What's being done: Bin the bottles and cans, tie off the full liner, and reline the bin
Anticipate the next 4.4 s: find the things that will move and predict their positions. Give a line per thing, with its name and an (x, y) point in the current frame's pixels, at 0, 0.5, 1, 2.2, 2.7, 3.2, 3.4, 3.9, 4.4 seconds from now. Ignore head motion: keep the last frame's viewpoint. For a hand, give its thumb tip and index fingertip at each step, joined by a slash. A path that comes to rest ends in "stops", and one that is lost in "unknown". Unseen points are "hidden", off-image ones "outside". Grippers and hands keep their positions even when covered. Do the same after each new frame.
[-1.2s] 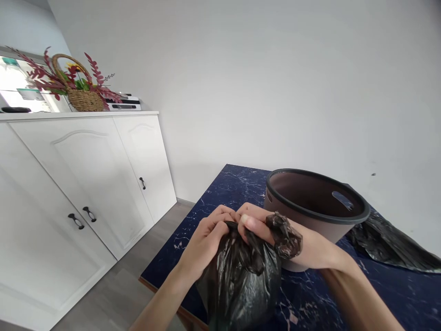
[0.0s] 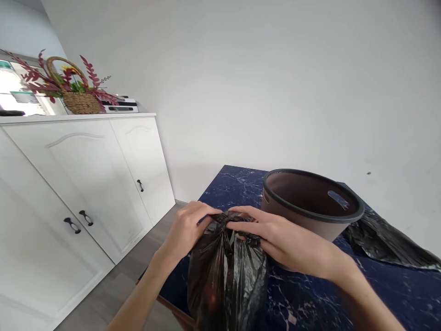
full black trash bag: (228, 273) (230, 270) (224, 273) hidden outside outside stops
mauve waste bin with dark rim: (309, 211) (309, 211) (309, 211) (309, 211) (309, 211) (309, 211) (309, 211) (297, 209) (276, 188)
left hand: (215, 215)/(223, 214) (196, 231)/(203, 230) (197, 235)/(200, 238) (193, 233)/(191, 231) (195, 233)/(193, 232) (196, 235)/(194, 234) (199, 237)/(197, 236) (238, 223)/(237, 218) (247, 197)/(246, 196)
right hand: (261, 237)/(224, 227) (272, 248)/(255, 255) (244, 243)/(225, 231) unknown

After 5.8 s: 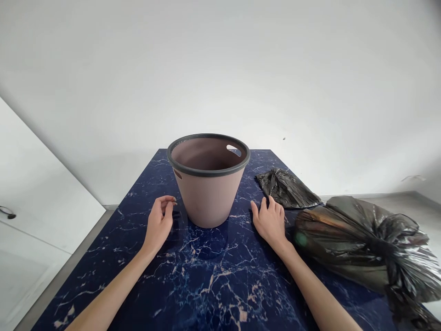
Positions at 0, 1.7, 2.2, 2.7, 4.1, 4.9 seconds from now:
empty black bin liner: (285, 188) (224, 243) (217, 240) (212, 238) (171, 242) (200, 239)
right hand: (253, 204)/(264, 198) (199, 313)/(167, 298) unknown

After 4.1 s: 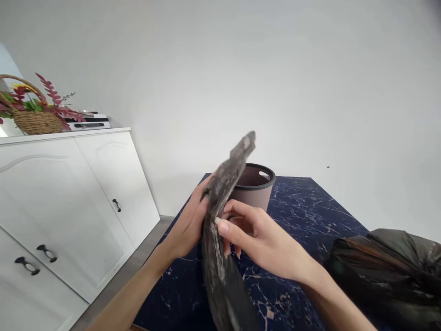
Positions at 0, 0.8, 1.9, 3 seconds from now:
empty black bin liner: (219, 230) (233, 233) (240, 222) (222, 236)
right hand: (210, 228)/(218, 230) (226, 207)/(236, 222) (213, 258)/(229, 258) (232, 238)/(228, 235)

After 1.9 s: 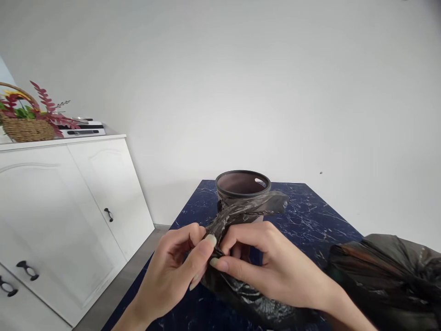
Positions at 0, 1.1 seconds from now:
empty black bin liner: (238, 234) (219, 249)
left hand: (209, 237)/(193, 268) (185, 215)/(185, 261)
right hand: (210, 273)/(227, 273) (230, 251)/(225, 248)

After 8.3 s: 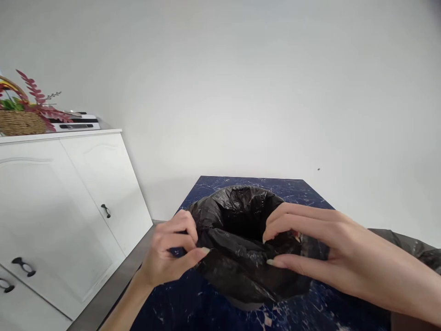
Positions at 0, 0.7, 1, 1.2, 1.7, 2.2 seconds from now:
mauve waste bin with dark rim: (247, 267) (248, 258) (250, 237) (254, 219) (292, 201) (311, 201)
empty black bin liner: (247, 246) (245, 240) (248, 217) (255, 196) (295, 181) (313, 180)
left hand: (208, 247)/(196, 265) (227, 266)/(200, 201) (240, 267)/(222, 212) (232, 244)/(221, 217) (229, 234)/(228, 232) (229, 236)/(231, 237)
right hand: (274, 264)/(267, 249) (275, 267)/(252, 217) (269, 239)/(260, 217) (269, 213)/(273, 205) (299, 191)/(304, 184) (297, 186)/(337, 163)

